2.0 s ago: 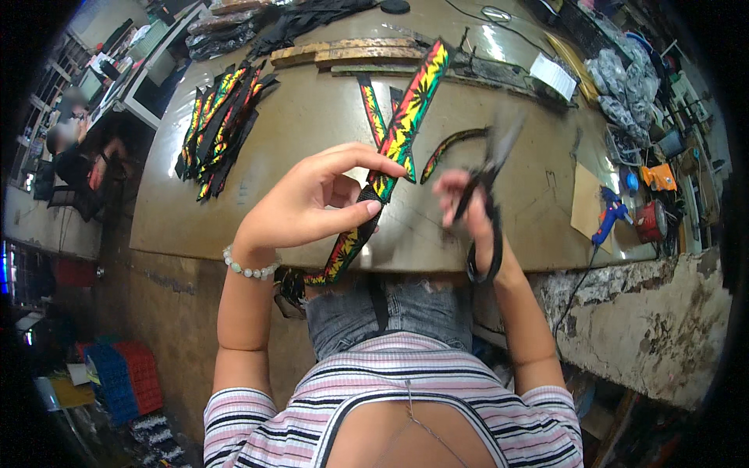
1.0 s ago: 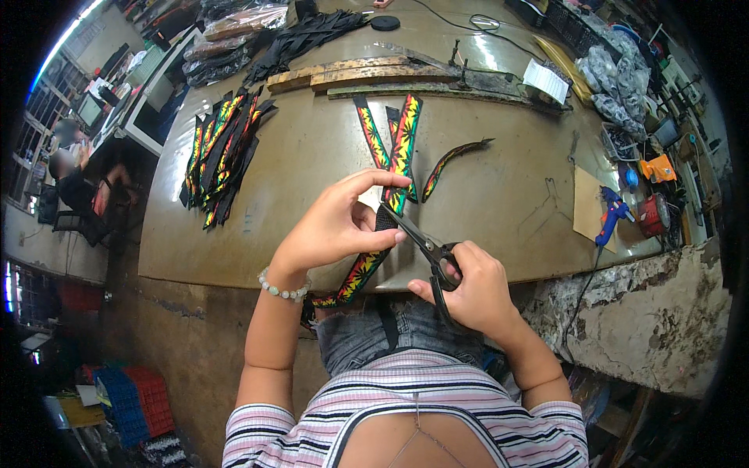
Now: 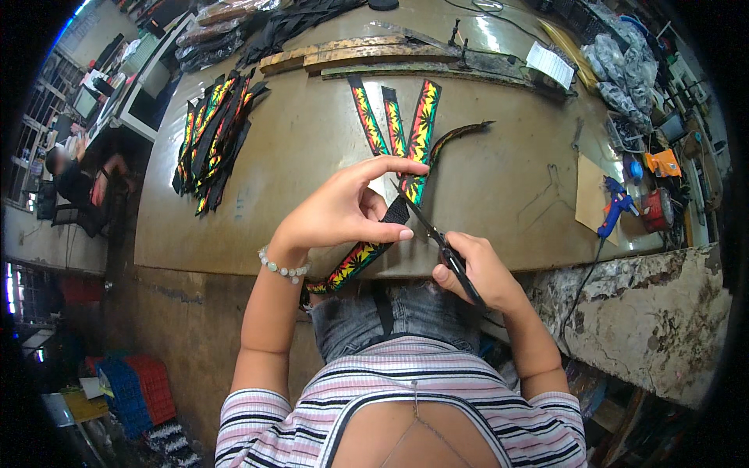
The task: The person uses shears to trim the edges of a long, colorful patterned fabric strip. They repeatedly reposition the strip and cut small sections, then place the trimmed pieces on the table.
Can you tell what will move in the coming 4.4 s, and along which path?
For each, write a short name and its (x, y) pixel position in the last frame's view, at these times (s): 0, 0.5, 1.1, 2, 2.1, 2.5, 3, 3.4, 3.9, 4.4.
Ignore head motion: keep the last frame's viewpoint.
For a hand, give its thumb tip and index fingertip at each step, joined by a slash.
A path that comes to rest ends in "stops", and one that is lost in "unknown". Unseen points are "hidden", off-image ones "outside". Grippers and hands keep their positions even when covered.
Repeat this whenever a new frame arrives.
black-handled shears: (442, 242) (449, 231) (518, 168) (418, 247) (424, 249) (473, 229) (524, 180) (421, 260) (423, 253) (448, 248)
long colorful patterned fabric strip: (364, 252) (367, 238) (428, 209) (344, 259) (341, 259) (364, 233) (426, 213) (331, 254) (338, 261) (352, 246)
short patterned fabric piece: (421, 138) (399, 115) (362, 118) stops
short patterned fabric piece: hidden hidden hidden (379, 163) (382, 161) (393, 119) stops
short patterned fabric piece: hidden hidden hidden hidden hidden hidden hidden hidden (406, 157) (414, 138)
left hand: (406, 238)/(416, 174) (401, 214)/(407, 152) (397, 249)/(407, 240) (385, 243)/(394, 169) (388, 245)/(398, 171) (408, 186)/(404, 134) (397, 245)/(400, 235) (370, 235)/(379, 168) (389, 239)/(403, 171) (398, 217)/(408, 151)
right hand: (421, 275)/(445, 257) (432, 254)/(447, 269) (458, 175)/(475, 179) (427, 288)/(428, 283) (425, 282)/(434, 290) (439, 264)/(444, 266) (453, 196)/(473, 187) (426, 296)/(413, 269) (423, 301)/(430, 290) (434, 276)/(440, 287)

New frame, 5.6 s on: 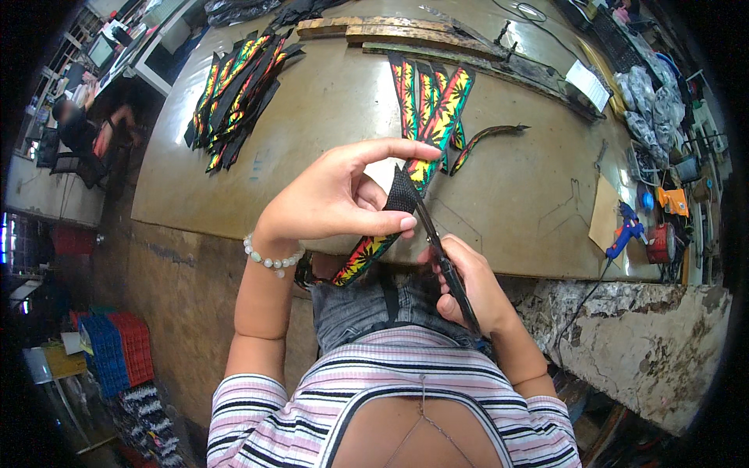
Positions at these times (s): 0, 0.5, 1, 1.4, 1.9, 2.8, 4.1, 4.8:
black-handled shears: (435, 246) (445, 246) (459, 241) (509, 200) (441, 245) (442, 249) (490, 207) (429, 259)
long colorful patterned fabric strip: (370, 249) (375, 253) (386, 231) (475, 191) (377, 222) (382, 235) (379, 207) (362, 250)
short patterned fabric piece: (442, 124) (438, 137) (443, 107) (433, 101) hidden hidden hidden hidden
short patterned fabric piece: hidden hidden hidden hidden hidden (443, 121) (454, 110) (454, 110)
left hand: (405, 228)/(421, 158) (409, 229)/(420, 164) (421, 196)/(430, 138) (469, 208)/(481, 160) (396, 219)/(415, 154) (413, 222)/(427, 166) (403, 220)/(423, 176) (392, 235)/(407, 150)
right hand: (427, 307)/(427, 260) (416, 307)/(452, 255) (432, 272)/(453, 271) (447, 215)/(464, 212) (471, 272)/(416, 256) (455, 272)/(445, 300) (483, 245)/(459, 210) (449, 331)/(415, 288)

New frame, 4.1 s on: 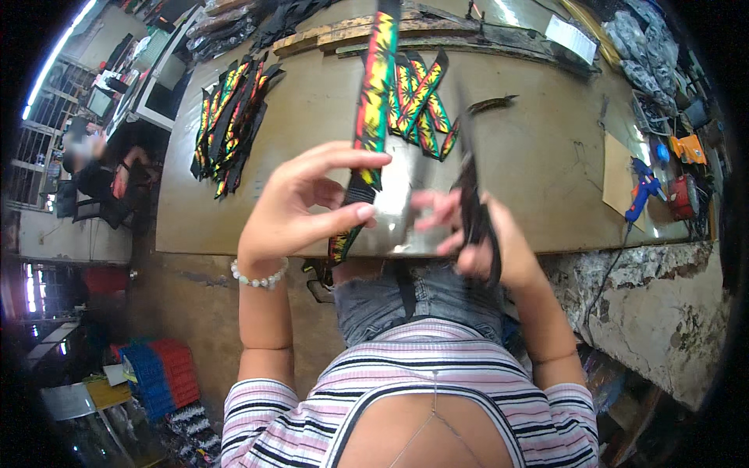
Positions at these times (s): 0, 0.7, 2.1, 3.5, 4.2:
black-handled shears: (469, 187) (415, 251) (429, 250) (435, 231) (436, 236)
long colorful patterned fabric strip: (355, 207) (340, 251) (355, 240) (357, 229) (369, 237)
short patterned fabric piece: hidden hidden (395, 114) (426, 101) (426, 101)
left hand: (380, 215)/(392, 169) (365, 232)/(370, 147) (392, 222)/(393, 148) (372, 224)/(381, 134) (390, 222)/(402, 136)
right hand: (462, 228)/(442, 196) (434, 323)/(411, 281) (440, 266)/(444, 308) (438, 289)/(424, 249) (449, 271)/(447, 283)

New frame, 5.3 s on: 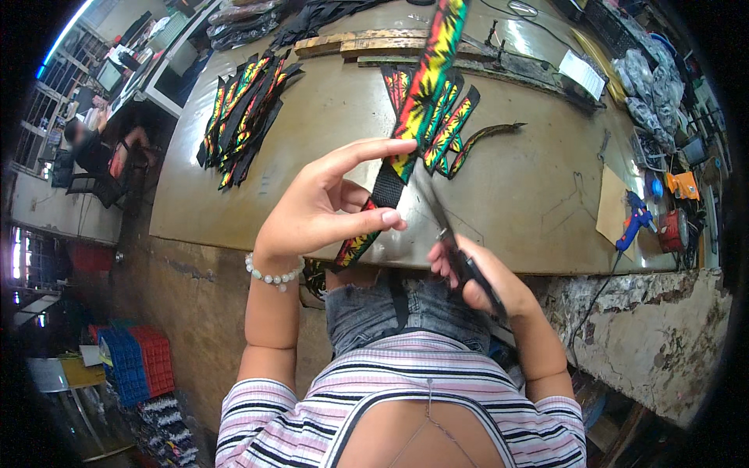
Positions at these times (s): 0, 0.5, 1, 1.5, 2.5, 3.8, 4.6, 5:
black-handled shears: (451, 243) (449, 249) (455, 242) (481, 228) (444, 256) (457, 243) (459, 215) (494, 173)
long colorful patterned fabric strip: (366, 232) (381, 249) (376, 248) (383, 219) (381, 244) (383, 253) (437, 201) (376, 208)
short patterned fabric piece: hidden (445, 138) (443, 131) (434, 103) hidden hidden hidden hidden
short patterned fabric piece: hidden hidden hidden hidden (441, 134) (446, 139) (458, 118) (458, 118)
left hand: (394, 214)/(407, 157) (411, 228)/(413, 155) (415, 226)/(416, 158) (427, 185)/(419, 119) (410, 226)/(418, 164) (418, 241)/(435, 160) (448, 208)/(435, 150) (377, 203)/(390, 176)
right hand: (466, 271)/(436, 251) (426, 307)/(444, 262) (440, 278)/(460, 285) (449, 267)/(455, 266) (436, 317)/(436, 271) (466, 298)/(454, 275) (404, 242)/(417, 228) (495, 216)/(451, 177)

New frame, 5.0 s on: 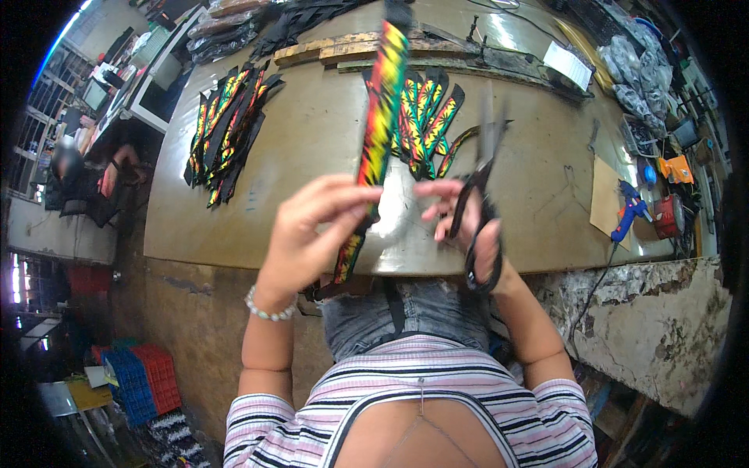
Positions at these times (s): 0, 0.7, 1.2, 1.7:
black-handled shears: (481, 178) (421, 237) (462, 203) (447, 200)
long colorful patterned fabric strip: (362, 222) (364, 241) (382, 226) (356, 208)
short patterned fabric piece: hidden (400, 125) (405, 111) hidden
left hand: (362, 217)/(374, 189) (384, 216)/(384, 150) (415, 185)/(389, 104) (369, 202)/(374, 156)
right hand: (483, 224)/(437, 184) (441, 297)/(428, 274) (411, 249)/(425, 234) (441, 211)/(418, 206)

